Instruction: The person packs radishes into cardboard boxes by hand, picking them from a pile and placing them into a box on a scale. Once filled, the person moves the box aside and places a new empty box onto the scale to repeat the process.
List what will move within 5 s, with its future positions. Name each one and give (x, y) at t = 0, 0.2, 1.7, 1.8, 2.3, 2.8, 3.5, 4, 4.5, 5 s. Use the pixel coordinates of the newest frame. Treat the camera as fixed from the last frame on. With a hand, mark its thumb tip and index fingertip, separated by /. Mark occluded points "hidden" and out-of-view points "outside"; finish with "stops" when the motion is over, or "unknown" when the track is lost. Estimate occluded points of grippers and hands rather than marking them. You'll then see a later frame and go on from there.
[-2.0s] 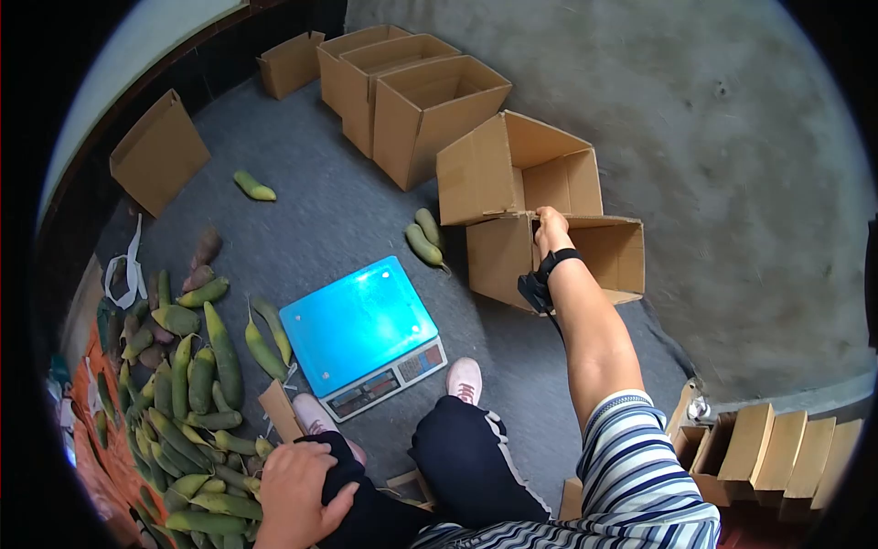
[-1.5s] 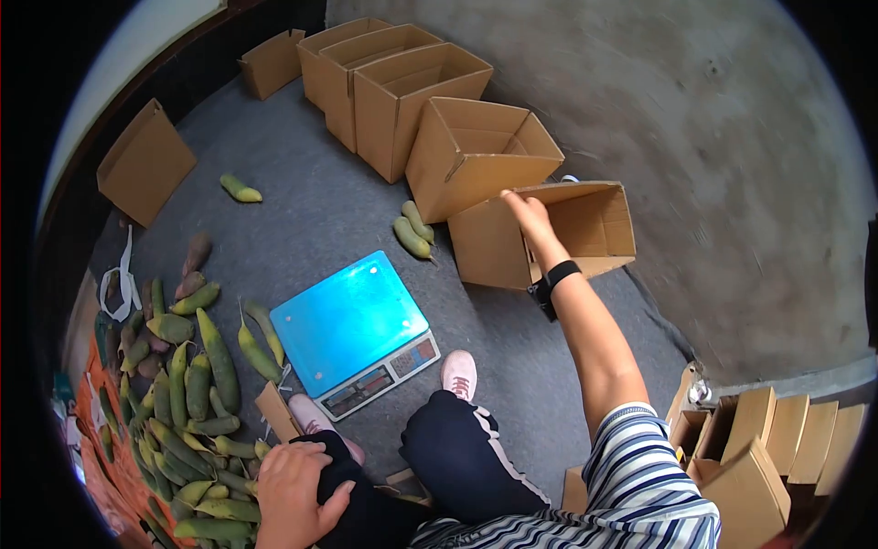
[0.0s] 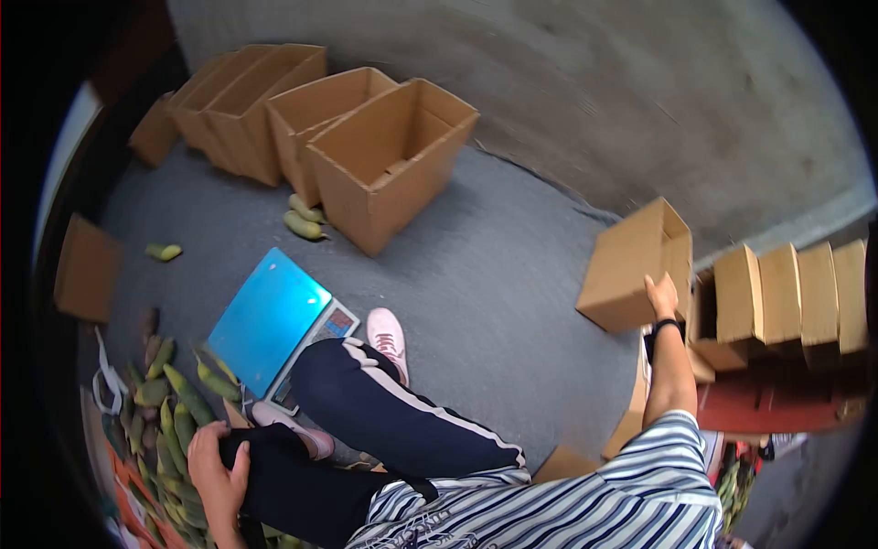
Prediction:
open cardboard box: (635, 266) (634, 267) (457, 203) (465, 207) (428, 277) (335, 294) (178, 338) (177, 329) (209, 303) (227, 286)
green radish: hidden hidden hidden hidden (268, 511) (268, 511) (273, 504) (273, 497) (163, 469) (180, 331)
left hand: (240, 450)/(222, 436) (241, 451)/(222, 439) (214, 485)/(198, 476) (203, 494)/(198, 487) (298, 515)/(292, 518) (306, 508)/(298, 508) (301, 512)/(290, 517) (296, 502)/(284, 511) (185, 497)/(163, 486) (179, 343)/(173, 309)
right hand: (645, 278)/(664, 274) (639, 278)/(656, 277) (484, 221)/(495, 203) (496, 227)/(505, 217) (426, 325)/(412, 272) (373, 269)/(367, 252) (193, 382)/(184, 364) (191, 360)/(166, 344) (225, 332)/(226, 328) (226, 347)/(217, 328)

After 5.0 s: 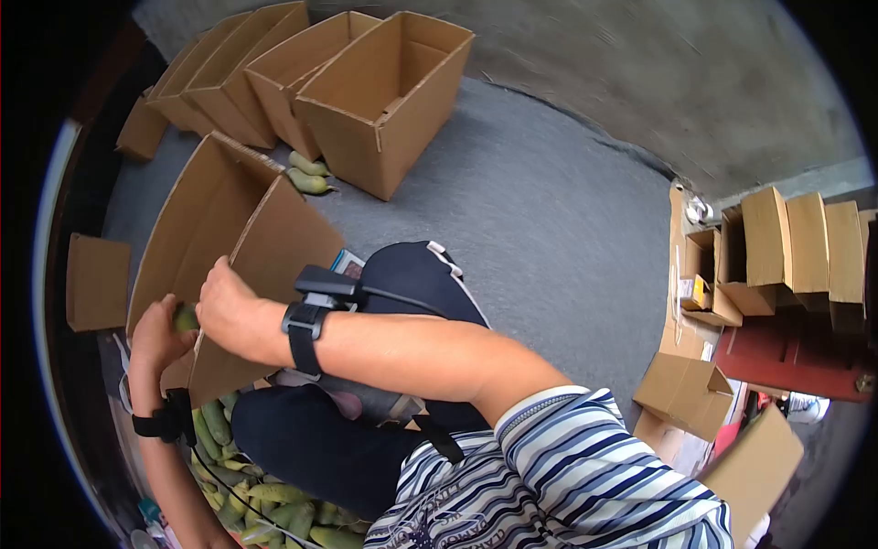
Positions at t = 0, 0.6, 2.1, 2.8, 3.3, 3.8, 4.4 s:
open cardboard box: hidden (681, 218) (473, 115) (454, 113) stops
green radish: hidden hidden hidden outside outside (218, 498) (156, 498)
left hand: (185, 332)/(174, 298) (170, 380)/(154, 347) (290, 451)/(236, 421) (269, 456)/(220, 428) unknown
right hand: (231, 327)/(219, 308) (236, 324)/(226, 311) (491, 158)/(492, 148) (219, 266)/(207, 241) unknown

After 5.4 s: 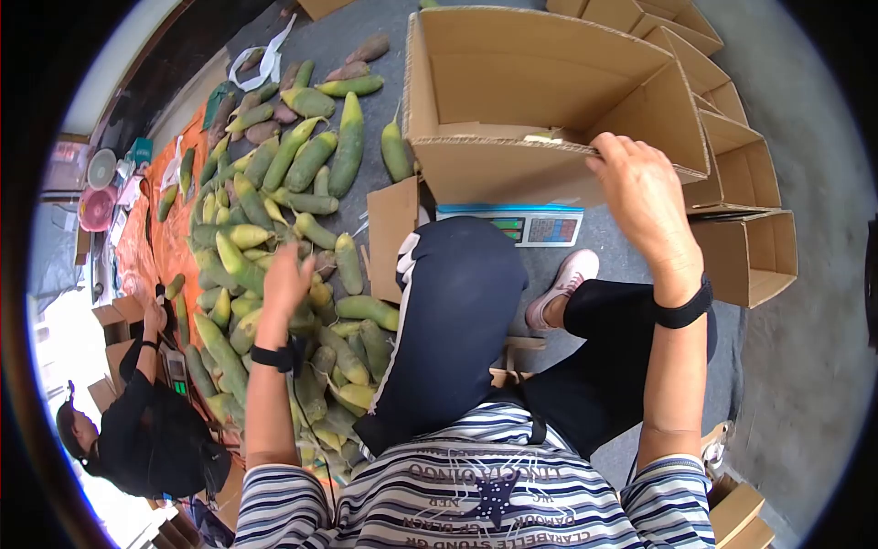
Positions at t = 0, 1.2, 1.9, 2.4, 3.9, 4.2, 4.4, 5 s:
green radish: (240, 264) (266, 286) (583, 76) hidden hidden hidden hidden hidden
green radish: hidden hidden hidden hidden (303, 351) (280, 343) (280, 341) (492, 18)
left hand: (311, 260)/(300, 250) (289, 303)/(262, 283) (524, 29)/(500, 13) (476, 82)/(478, 70) (334, 381)/(307, 354) (284, 360)/(254, 344) (219, 375)/(220, 367) outside
right hand: (596, 161)/(605, 154) (595, 167)/(607, 165) (600, 174)/(609, 171) (606, 179)/(602, 176) (599, 172)/(610, 153) (602, 172)/(610, 157) (602, 173)/(610, 158) (612, 175)/(612, 159)

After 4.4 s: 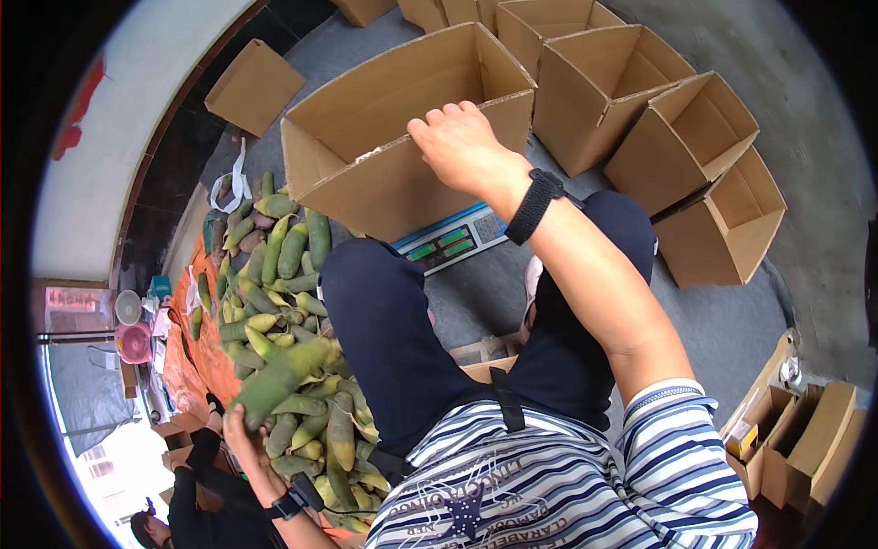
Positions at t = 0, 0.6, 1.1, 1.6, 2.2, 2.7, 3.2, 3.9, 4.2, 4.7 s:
green radish: (281, 380) (283, 113) (402, 145) (382, 126) stops
green radish: hidden hidden hidden hidden hidden hidden (324, 444) (324, 444) (301, 428) (245, 115)
left hand: (234, 405)/(237, 404) (176, 164)/(195, 159) (366, 124)/(356, 125) (291, 293)/(287, 283) (362, 385)/(351, 373) (338, 422)/(326, 419) (349, 414)/(339, 405) (370, 440)/(359, 442) (325, 429)/(313, 426) (166, 155)/(157, 163)
right hand: (429, 151)/(427, 136) (433, 147)/(427, 136) (442, 136)/(438, 130) (447, 140)/(442, 134) (444, 143)/(440, 131) (437, 123)/(422, 90) (442, 131)/(424, 101) (452, 128)/(444, 110) (453, 138)/(444, 109) (457, 132)/(444, 109)

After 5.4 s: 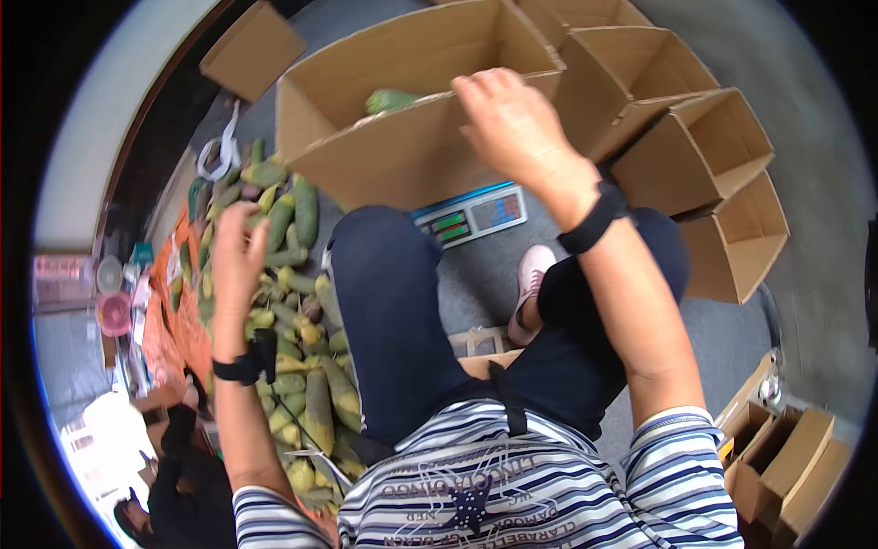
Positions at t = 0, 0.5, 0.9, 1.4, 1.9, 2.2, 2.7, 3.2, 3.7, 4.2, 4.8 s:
green radish: hidden (337, 383) (337, 379) (260, 262) (444, 80) (444, 80) hidden hidden hidden hidden hidden
green radish: (271, 363) (271, 363) (271, 363) (271, 363) (271, 363) (271, 363) (271, 363) (271, 363) (266, 361) (205, 281) hidden
left hand: (264, 223)/(256, 207) (347, 397)/(330, 386) (351, 392)/(324, 378) (241, 318)/(230, 282) (325, 176)/(310, 147) (346, 290)/(324, 249) (327, 351)/(323, 339) (305, 366)/(304, 363) (300, 368)/(298, 364) (128, 320)/(135, 305) (262, 214)/(264, 210)
right hand: (476, 118)/(469, 91) (468, 120)/(450, 77) (466, 118)/(449, 72) (470, 121)/(457, 72) (472, 125)/(459, 77) (469, 121)/(450, 76) (470, 121)/(445, 77) (469, 116)/(456, 71) (474, 114)/(472, 76) (475, 120)/(469, 71) (480, 124)/(474, 77)

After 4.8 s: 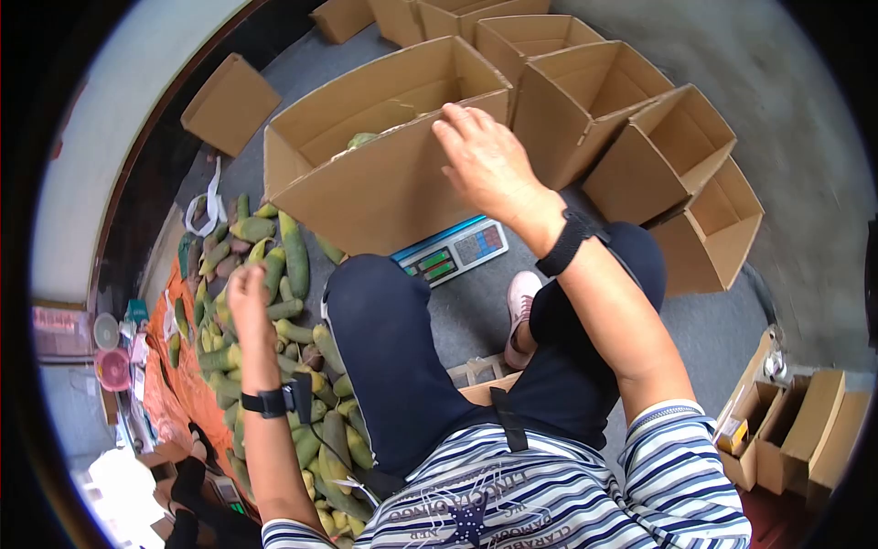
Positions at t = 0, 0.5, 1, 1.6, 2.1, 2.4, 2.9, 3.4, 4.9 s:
long green radish: (264, 429) (264, 429) (264, 429) (277, 415) (291, 430) (291, 414) (148, 185) hidden hidden
left hand: (259, 268)/(260, 264) (354, 403)/(345, 405) (309, 409)/(307, 405) (322, 411)/(322, 401) (319, 422)/(307, 396) (258, 413)/(233, 407) (91, 331)/(77, 305) (308, 203)/(296, 183) (131, 244)/(202, 171)
right hand: (452, 166)/(442, 124) (450, 163)/(431, 124) (449, 161)/(426, 123) (447, 161)/(437, 121) (450, 162)/(444, 124) (452, 161)/(447, 129) (454, 162)/(449, 128) (464, 179)/(463, 157) outside

